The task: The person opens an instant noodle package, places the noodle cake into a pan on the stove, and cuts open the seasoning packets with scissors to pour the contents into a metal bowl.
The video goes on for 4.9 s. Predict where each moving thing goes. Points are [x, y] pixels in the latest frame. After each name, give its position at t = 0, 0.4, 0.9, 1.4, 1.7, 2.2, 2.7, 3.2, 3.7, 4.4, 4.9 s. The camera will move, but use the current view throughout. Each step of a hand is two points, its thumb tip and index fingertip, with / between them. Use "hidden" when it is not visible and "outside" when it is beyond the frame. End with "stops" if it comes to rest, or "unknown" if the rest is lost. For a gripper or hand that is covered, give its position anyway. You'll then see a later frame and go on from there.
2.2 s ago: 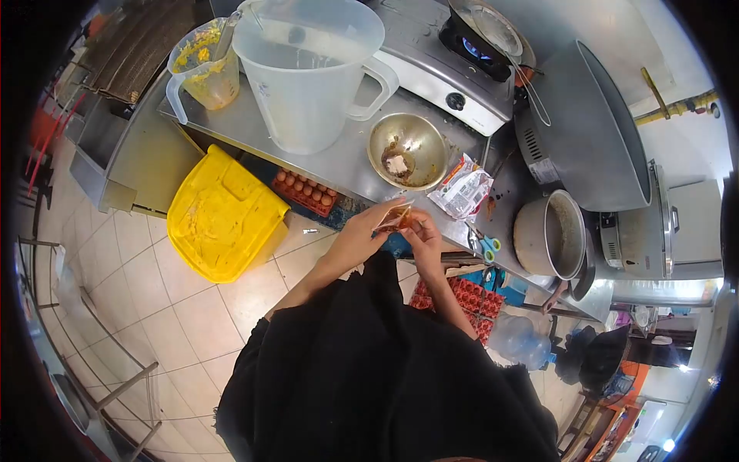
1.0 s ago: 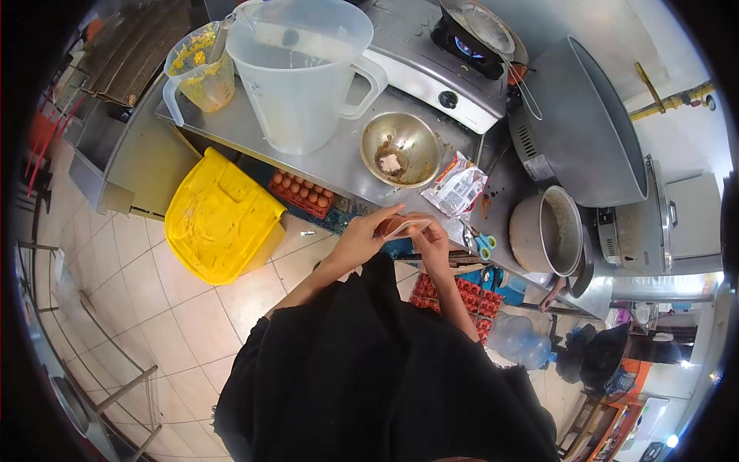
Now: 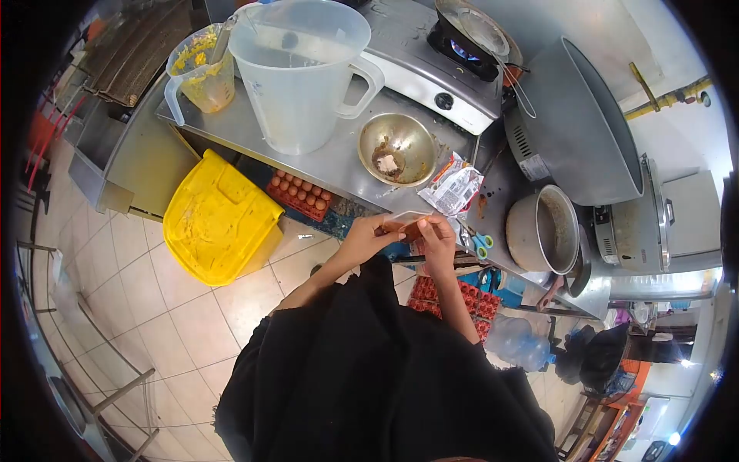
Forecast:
clear sachet of red-brown sauce: [406, 226] [406, 219] [396, 214] [398, 202] [406, 172] [406, 161] [407, 155] stops
left hand: [400, 238]/[404, 220] [397, 227]/[399, 204] [395, 228]/[396, 203] [393, 222]/[390, 193] [388, 197]/[383, 166] [402, 152]/[403, 141] [404, 146]/[404, 140] stops
right hand: [421, 223]/[420, 221] [416, 219]/[413, 214] [411, 214]/[408, 211] [416, 202]/[414, 198] [423, 178]/[420, 174] [417, 164]/[421, 154] [420, 150]/[423, 144] [416, 151]/[418, 145] [415, 149]/[417, 146] [406, 152]/[410, 146] [408, 156]/[414, 150]

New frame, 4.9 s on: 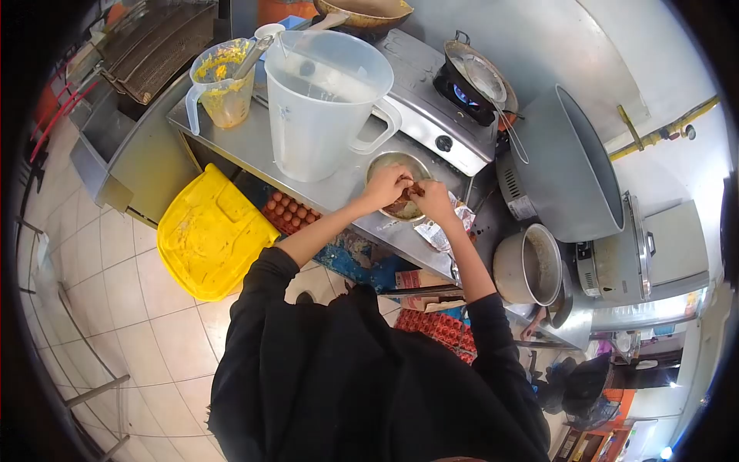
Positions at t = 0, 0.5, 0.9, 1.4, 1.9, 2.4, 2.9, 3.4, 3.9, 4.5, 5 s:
left hand: [410, 182]/[409, 178] [406, 180]/[406, 174] [402, 187]/[407, 175] [402, 186]/[406, 174] [394, 182]/[397, 178] [393, 185]/[393, 180] [388, 191]/[389, 186] [399, 176]/[403, 169] [399, 184]/[401, 178] [390, 174]/[391, 167] [356, 208]/[359, 203]
right hand: [411, 193]/[416, 188] [408, 191]/[415, 188] [408, 191]/[414, 187] [404, 188]/[408, 180] [407, 185]/[409, 178] [412, 188]/[411, 181] [411, 194]/[408, 185] [422, 183]/[420, 170] [408, 186]/[412, 175] [419, 188]/[424, 187] [430, 191]/[434, 186]

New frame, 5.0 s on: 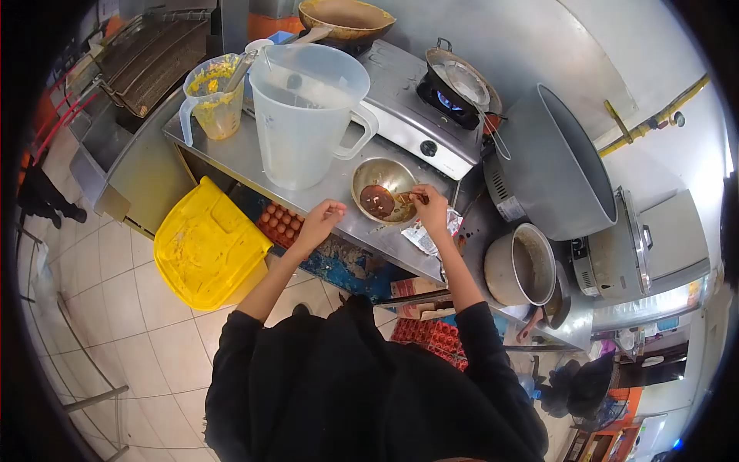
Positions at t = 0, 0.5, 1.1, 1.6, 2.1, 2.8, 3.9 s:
clear sachet of red-brown sauce: [409, 199] [413, 195] [419, 199] [431, 194] [489, 225] [488, 220] [461, 213]
white and red instant noodle wrapper: [431, 233] [431, 233] [431, 233] [431, 233] [439, 220] [451, 232] [451, 229]
left hand: [341, 213]/[344, 209] [290, 306]/[284, 310] [276, 315]/[273, 318] [308, 297]/[303, 296] [454, 241]/[453, 215] [456, 240]/[451, 208] [448, 238]/[439, 209]
right hand: [413, 194]/[417, 189] [416, 194]/[419, 182] [423, 197]/[424, 184] [445, 196]/[445, 190] [494, 232]/[490, 228] [501, 227]/[501, 226] [466, 218]/[477, 197]

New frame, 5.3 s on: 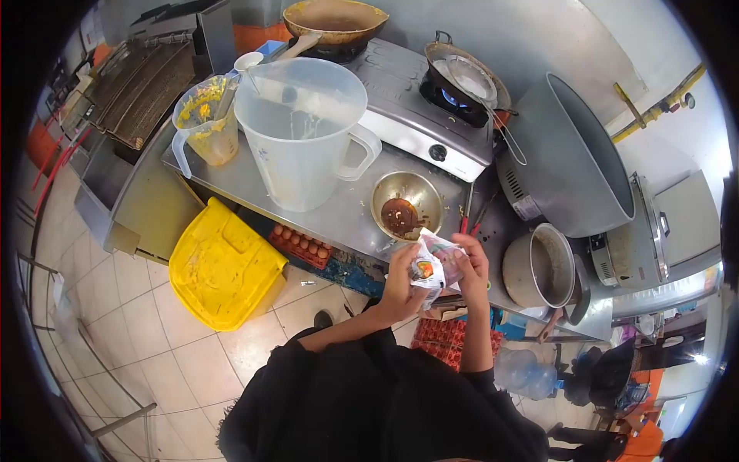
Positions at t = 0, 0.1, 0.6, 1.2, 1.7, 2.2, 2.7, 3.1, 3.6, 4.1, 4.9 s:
white and red instant noodle wrapper: [435, 263] [430, 270] [380, 278] [335, 285] [346, 286] [349, 288] [345, 292] [340, 283] [334, 291] [362, 288] [344, 284]
wire mesh strainer with long handle: [471, 79] [471, 79] [471, 79] [473, 80] [463, 57] [501, 77] [473, 82] [479, 73] [475, 85] stops
left hand: [430, 286]/[415, 249] [428, 296]/[407, 245] [378, 297]/[380, 273] [331, 297]/[322, 282] [343, 300]/[334, 285] [347, 301]/[341, 287] [346, 303]/[340, 289] [337, 295]/[329, 282] [333, 300]/[330, 288] [352, 298]/[353, 283] [339, 303]/[332, 280]
right hand: [457, 252]/[456, 237] [453, 251]/[446, 239] [527, 144]/[532, 133] [524, 129]/[519, 130] [535, 120]/[531, 111] [549, 123]/[547, 119] [536, 124]/[528, 126] [541, 126]/[541, 129] [538, 161]/[530, 155] [453, 247]/[457, 238] [456, 202]/[459, 200]

